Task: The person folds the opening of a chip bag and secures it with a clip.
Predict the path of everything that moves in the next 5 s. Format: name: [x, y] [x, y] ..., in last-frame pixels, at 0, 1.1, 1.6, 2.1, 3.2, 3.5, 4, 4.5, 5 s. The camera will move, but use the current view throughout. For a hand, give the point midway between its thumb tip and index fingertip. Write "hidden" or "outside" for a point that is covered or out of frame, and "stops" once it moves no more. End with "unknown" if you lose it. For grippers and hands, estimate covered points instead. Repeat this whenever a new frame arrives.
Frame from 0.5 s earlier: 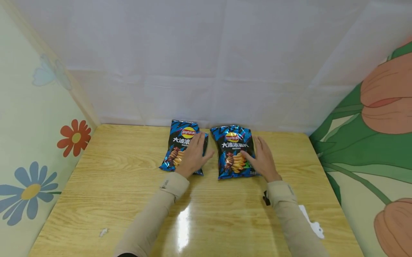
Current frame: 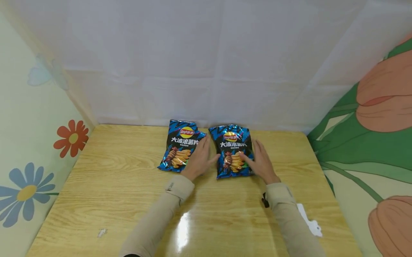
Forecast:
blue Lay's chip bag: [232, 151] [232, 151] [232, 151] [233, 151] [233, 154] [233, 155] [234, 157] [232, 160] [231, 164]
left hand: [221, 145] [230, 153] [231, 154] [231, 155] [229, 156] [228, 158] [227, 159] [227, 162] [225, 164]
right hand: [254, 147] [252, 150] [252, 149] [252, 149] [253, 155] [253, 157] [253, 160] [253, 163] [251, 166]

